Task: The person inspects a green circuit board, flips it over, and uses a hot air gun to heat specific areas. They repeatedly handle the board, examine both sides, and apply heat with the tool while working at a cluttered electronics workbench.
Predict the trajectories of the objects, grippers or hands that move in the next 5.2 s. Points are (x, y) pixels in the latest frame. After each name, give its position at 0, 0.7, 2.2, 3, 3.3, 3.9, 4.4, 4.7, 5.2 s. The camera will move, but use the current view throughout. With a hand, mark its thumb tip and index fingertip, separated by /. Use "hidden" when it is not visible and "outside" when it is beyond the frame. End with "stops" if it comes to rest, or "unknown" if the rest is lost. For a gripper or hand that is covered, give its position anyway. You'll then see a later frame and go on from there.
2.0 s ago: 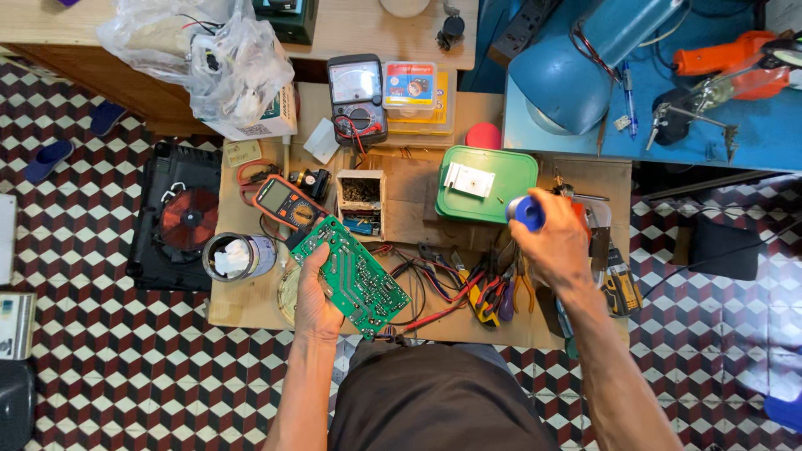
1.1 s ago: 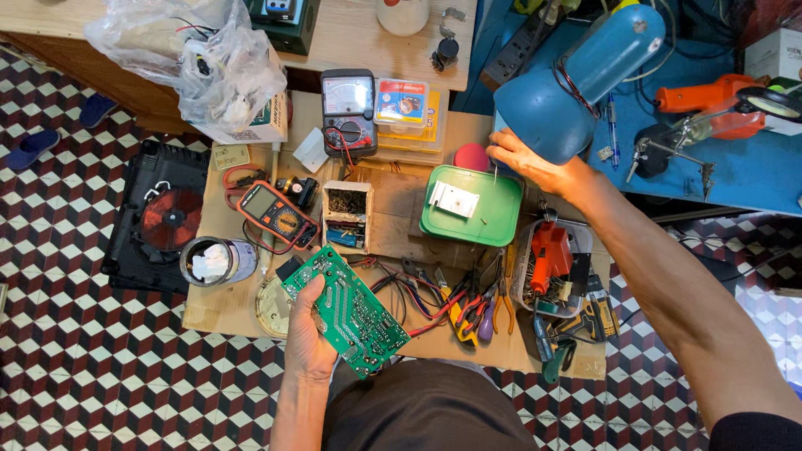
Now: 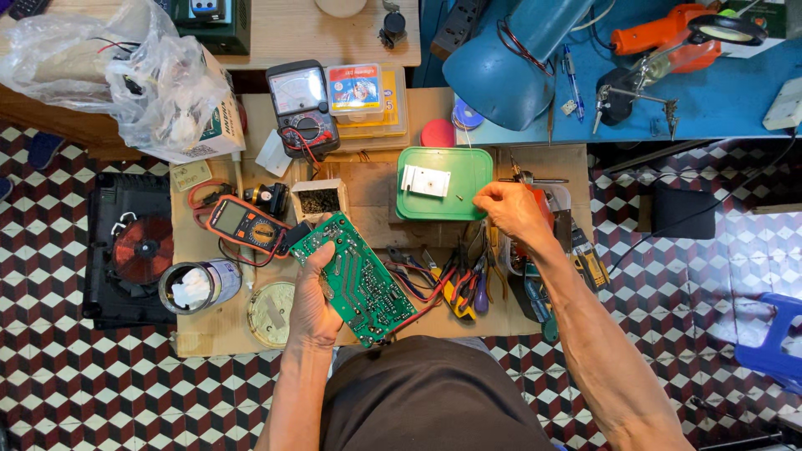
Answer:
green circuit board: (353, 279) (355, 277) (402, 263) (398, 269) (392, 265) (315, 293) (289, 315) (286, 314) (280, 310)
orange soldering gun: (536, 207) (536, 207) (536, 207) (545, 220) (622, 260) (438, 247) (352, 226) (353, 227) (360, 233)
left hand: (330, 246)/(326, 219) (332, 244)/(331, 216) (392, 225)/(398, 198) (385, 232)/(383, 207) (377, 224)/(376, 197) (283, 262)/(290, 246) (257, 286)/(263, 263) (257, 283)/(263, 260) (254, 278)/(261, 253)
right hand: (476, 198)/(476, 202) (470, 201)/(478, 179) (477, 199)/(485, 185) (538, 223)/(528, 233) (565, 274)/(572, 255) (409, 275)/(416, 282) (334, 253)/(345, 259) (338, 253)/(352, 259) (342, 260)/(355, 262)

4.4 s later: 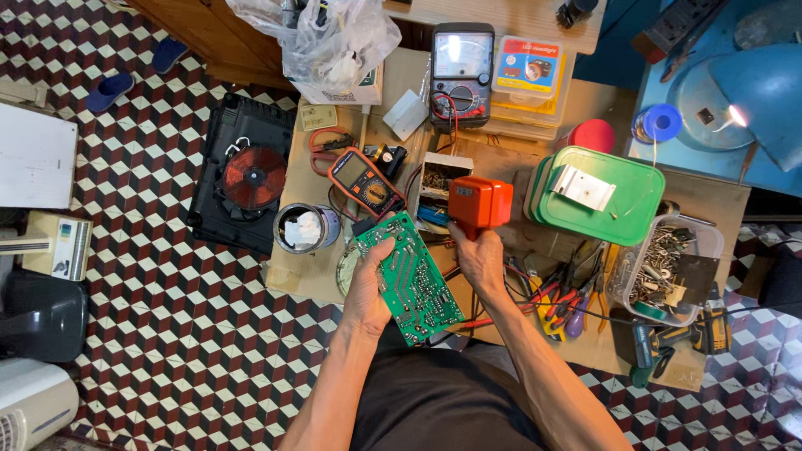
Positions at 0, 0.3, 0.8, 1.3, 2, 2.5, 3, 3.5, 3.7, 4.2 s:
green circuit board: (410, 278) (406, 276) (403, 271) (402, 266) (415, 266) (510, 266) (549, 263) (544, 262) stops
orange soldering gun: (480, 204) (479, 206) (486, 214) (481, 212) (497, 223) (705, 319) (709, 283) (704, 277) stops
left hand: (389, 241)/(393, 218) (389, 238)/(393, 216) (389, 232)/(394, 208) (387, 229)/(394, 207) (400, 230)/(406, 207) (511, 225)/(519, 201) (555, 225)/(560, 201) (549, 222)/(555, 199) stops
right hand: (451, 226)/(455, 234) (453, 227)/(461, 236) (456, 235)/(464, 240) (454, 234)/(461, 250) (465, 243)/(469, 245) (628, 308)/(639, 299) (640, 285)/(643, 280) (637, 281)/(632, 281) stops

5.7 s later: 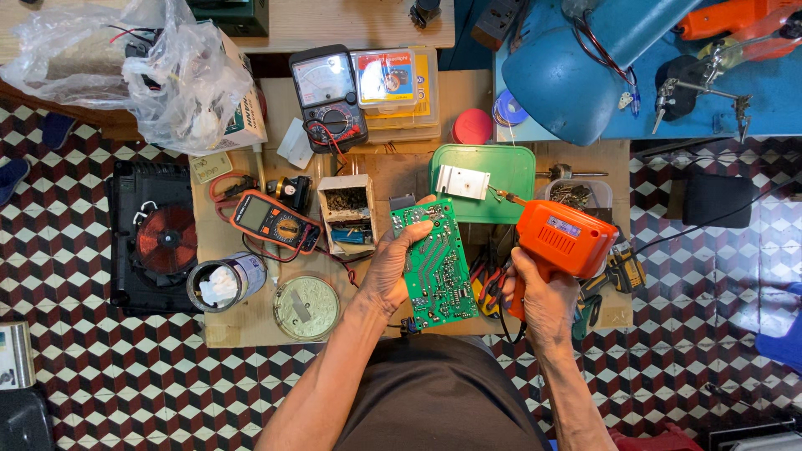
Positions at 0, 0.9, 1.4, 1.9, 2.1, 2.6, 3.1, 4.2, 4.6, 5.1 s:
green circuit board: (434, 264) (435, 262) (477, 243) (506, 227) (507, 225) (504, 225) stops
orange soldering gun: (563, 239) (565, 241) (624, 264) (627, 249) (632, 248) (629, 255) (622, 252) (611, 247) stops
left hand: (426, 227)/(433, 200) (429, 225)/(436, 199) (477, 205)/(483, 183) (505, 189)/(512, 167) (506, 187)/(514, 166) (505, 190)/(510, 165) (506, 190)/(510, 168) (503, 192)/(505, 169) stops
right hand: (516, 253)/(515, 255) (521, 253)/(519, 255) (563, 270)/(561, 266) (562, 262)/(559, 259) (565, 261)/(562, 259) (565, 265)/(563, 264) (561, 264)/(560, 264) (555, 261)/(560, 255) stops

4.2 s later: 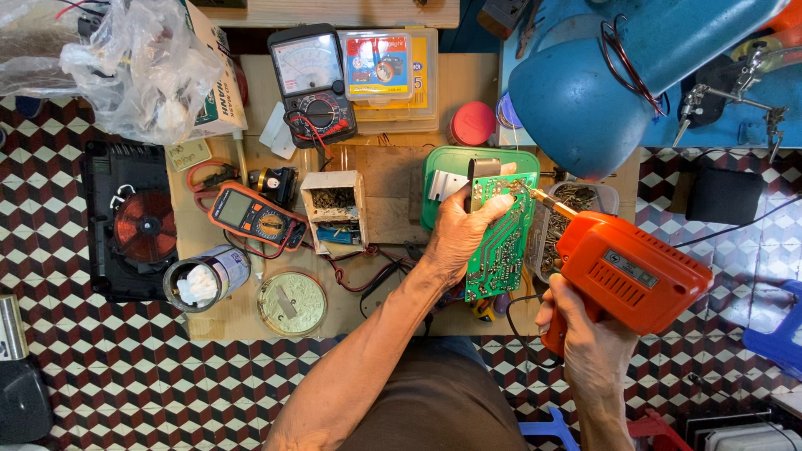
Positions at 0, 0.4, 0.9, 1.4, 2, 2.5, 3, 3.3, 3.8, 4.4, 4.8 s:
green circuit board: (500, 237) (499, 237) (499, 237) (497, 237) (494, 238) (486, 239) (489, 246) (491, 249) (492, 251) (472, 262) (479, 263)
orange soldering gun: (627, 273) (624, 273) (623, 272) (623, 273) (619, 271) (638, 282) (641, 287) (642, 289) (665, 301) (585, 237) (562, 233)
left hand: (507, 199)/(511, 169) (508, 200)/(511, 171) (505, 201)/(509, 174) (504, 202)/(507, 178) (501, 201)/(506, 173) (487, 199)/(493, 172) (487, 203)/(502, 175) (489, 205)/(508, 180) (490, 204)/(511, 181) (471, 218)/(484, 201) (488, 227)/(494, 206)
right hand: (559, 283)/(565, 274) (557, 282)/(563, 275) (555, 283)/(561, 278) (555, 282)/(563, 274) (553, 281)/(560, 272) (569, 287)/(574, 272) (567, 292)/(572, 275) (564, 296)/(560, 290) (587, 297)/(587, 284) (567, 241)/(546, 244) (546, 234)/(528, 248)

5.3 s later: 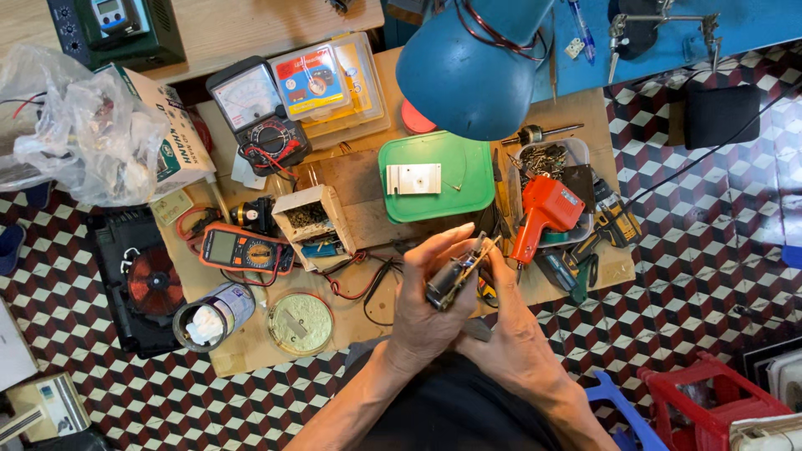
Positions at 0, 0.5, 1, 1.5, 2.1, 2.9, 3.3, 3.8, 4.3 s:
green circuit board: (464, 269) (477, 296) (477, 310) (479, 309) (473, 313) (464, 317) stops
left hand: (480, 272)/(451, 230) (483, 297)/(449, 257) (489, 312)/(454, 270) (493, 317)/(463, 276) (494, 321)/(467, 281) (485, 321)/(465, 285) (478, 317)/(463, 283) (478, 315)/(463, 283) (479, 317)/(469, 286)
right hand: (449, 333)/(493, 239) (448, 321)/(490, 265) (450, 323)/(504, 274) (455, 323)/(503, 269) (449, 322)/(500, 275) (448, 318)/(484, 277) stops

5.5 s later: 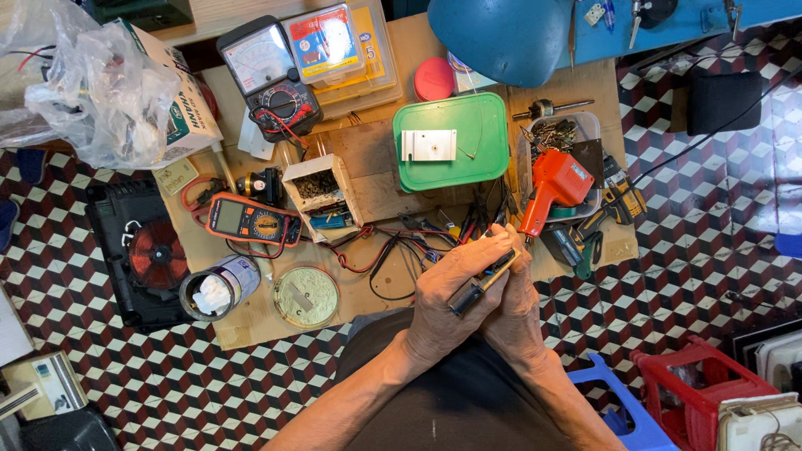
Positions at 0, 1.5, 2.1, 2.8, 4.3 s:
green circuit board: (486, 278) (493, 272) (487, 230) (510, 220) (504, 225)
left hand: (507, 276)/(504, 246) (518, 272)/(502, 238) (446, 185)/(458, 172) (482, 169)/(488, 169) (480, 180)/(484, 191)
right hand: (463, 283)/(505, 234) (467, 284)/(519, 236) (478, 279)/(472, 232) (554, 226)/(488, 215) (547, 227)/(489, 214)

